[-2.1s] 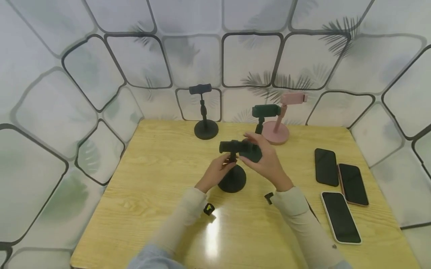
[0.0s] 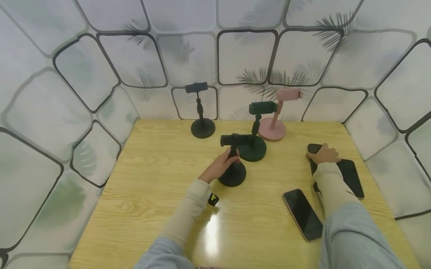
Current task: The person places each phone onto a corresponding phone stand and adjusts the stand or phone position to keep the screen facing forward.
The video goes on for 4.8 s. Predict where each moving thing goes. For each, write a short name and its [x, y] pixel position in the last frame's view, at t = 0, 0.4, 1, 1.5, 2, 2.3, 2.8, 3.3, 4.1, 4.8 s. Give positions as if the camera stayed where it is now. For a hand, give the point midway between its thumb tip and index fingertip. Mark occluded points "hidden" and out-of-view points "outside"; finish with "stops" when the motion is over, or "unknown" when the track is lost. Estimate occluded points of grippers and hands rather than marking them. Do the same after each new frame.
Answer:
black phone stand: [233, 161] [233, 161] [233, 161] [232, 162] [232, 170] stops
black phone: [315, 158] [306, 156] [299, 155] [259, 137] [229, 140] [231, 140] [231, 142] [232, 142] [234, 140] [234, 139]
left hand: [238, 156] [238, 156] [238, 156] [238, 156] [236, 151] [236, 152] [229, 143] [225, 143] [224, 142] [225, 139]
right hand: [315, 149] [305, 145] [297, 140] [265, 115] [233, 123] stops

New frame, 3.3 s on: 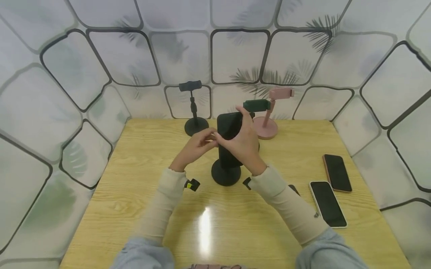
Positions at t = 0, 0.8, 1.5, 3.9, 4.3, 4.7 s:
black phone stand: [226, 170] [228, 168] [228, 168] [170, 139] [169, 135] [169, 135]
black phone: [230, 138] [231, 136] [232, 136] [156, 110] stops
left hand: [221, 141] [219, 140] [220, 137] [169, 126] [174, 133] [247, 124]
right hand: [226, 120] [228, 120] [227, 119] [330, 160] [333, 163] [333, 164]

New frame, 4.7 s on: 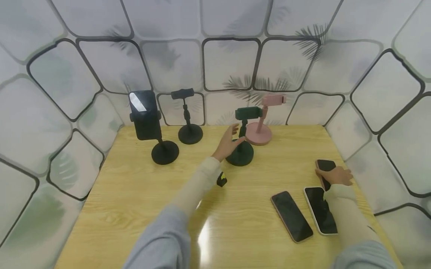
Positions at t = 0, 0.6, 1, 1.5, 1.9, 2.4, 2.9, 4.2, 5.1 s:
green phone stand: [242, 134] [241, 138] [234, 153] [230, 165] [228, 184] [226, 185] [227, 184] [228, 179] [225, 176]
phone in pink case: [327, 173] [316, 153] [295, 144] [251, 152] [233, 150] [233, 150] [232, 149] [235, 146] [230, 143]
left hand: [240, 130] [247, 133] [240, 149] [235, 162] [235, 161] [230, 157] [224, 148] [224, 150] [221, 145]
right hand: [327, 168] [312, 147] [296, 134] [252, 132] [233, 133] [231, 132] [229, 131] [232, 128] [226, 126]

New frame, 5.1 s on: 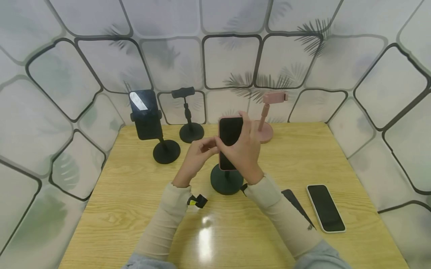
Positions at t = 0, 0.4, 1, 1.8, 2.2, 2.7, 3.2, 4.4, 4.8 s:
black phone stand: [189, 115] [189, 115] [189, 115] [189, 115] [189, 115] [189, 115] [189, 115] [221, 161] [228, 163]
green phone stand: [227, 176] [228, 177] [232, 177] [230, 155] [231, 134] [238, 126] stops
phone in pink case: [231, 142] [230, 142] [233, 143] [227, 122] [230, 102] [233, 92] stops
phone in pink case: [296, 206] [296, 206] [294, 210] [292, 213] [291, 213] [293, 213] [291, 212] [287, 205] [284, 187]
left hand: [222, 144] [219, 142] [230, 156] [225, 141] [229, 125] [230, 114] [186, 110] [223, 157] [230, 161]
right hand: [227, 125] [230, 123] [267, 143] [281, 195] [283, 196] [285, 198] [284, 199] [281, 190] [281, 174]

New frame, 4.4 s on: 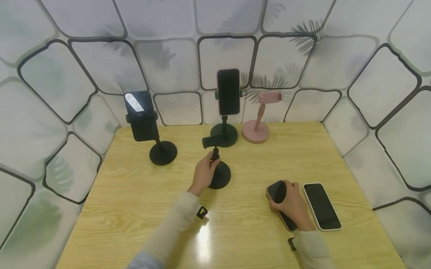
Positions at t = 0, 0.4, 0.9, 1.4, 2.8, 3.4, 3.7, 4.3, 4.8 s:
black phone stand: [216, 161] [223, 163] [224, 163] [224, 162] [229, 171] stops
phone in pink case: [283, 205] [279, 186] [277, 179] [275, 183] [233, 139] [232, 140] stops
left hand: [219, 157] [226, 161] [227, 160] [228, 160] [228, 152] [221, 141] [220, 133] [222, 138] [221, 138]
right hand: [277, 190] [278, 173] [274, 167] [272, 171] [227, 130] [227, 130] [227, 129] [225, 128] [226, 126]

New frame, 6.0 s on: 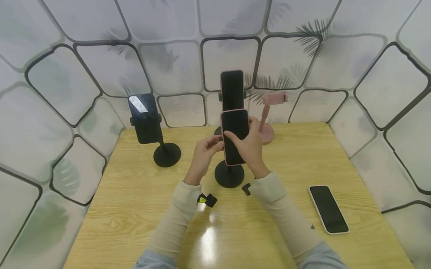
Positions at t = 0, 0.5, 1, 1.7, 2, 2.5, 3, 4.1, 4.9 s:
black phone stand: [230, 170] [230, 169] [230, 169] [230, 169] [231, 170] [215, 164] [198, 141] [192, 128] [192, 128]
green phone stand: [218, 131] [218, 131] [218, 131] [218, 131] [218, 131] [218, 131] [218, 131] [218, 131] [232, 128]
phone in pink case: [236, 137] [236, 138] [234, 137] [235, 137] [235, 136] [213, 132] [193, 110] [187, 100] [187, 100]
phone in white case: [329, 209] [329, 209] [329, 209] [329, 209] [329, 209] [329, 209] [323, 207] [310, 194] [310, 191]
left hand: [224, 140] [224, 139] [223, 138] [230, 146] [233, 153] [215, 149] [200, 131] [217, 128] [233, 120]
right hand: [234, 125] [234, 125] [234, 123] [236, 123] [244, 131] [288, 164] [315, 187] [306, 186] [306, 186]

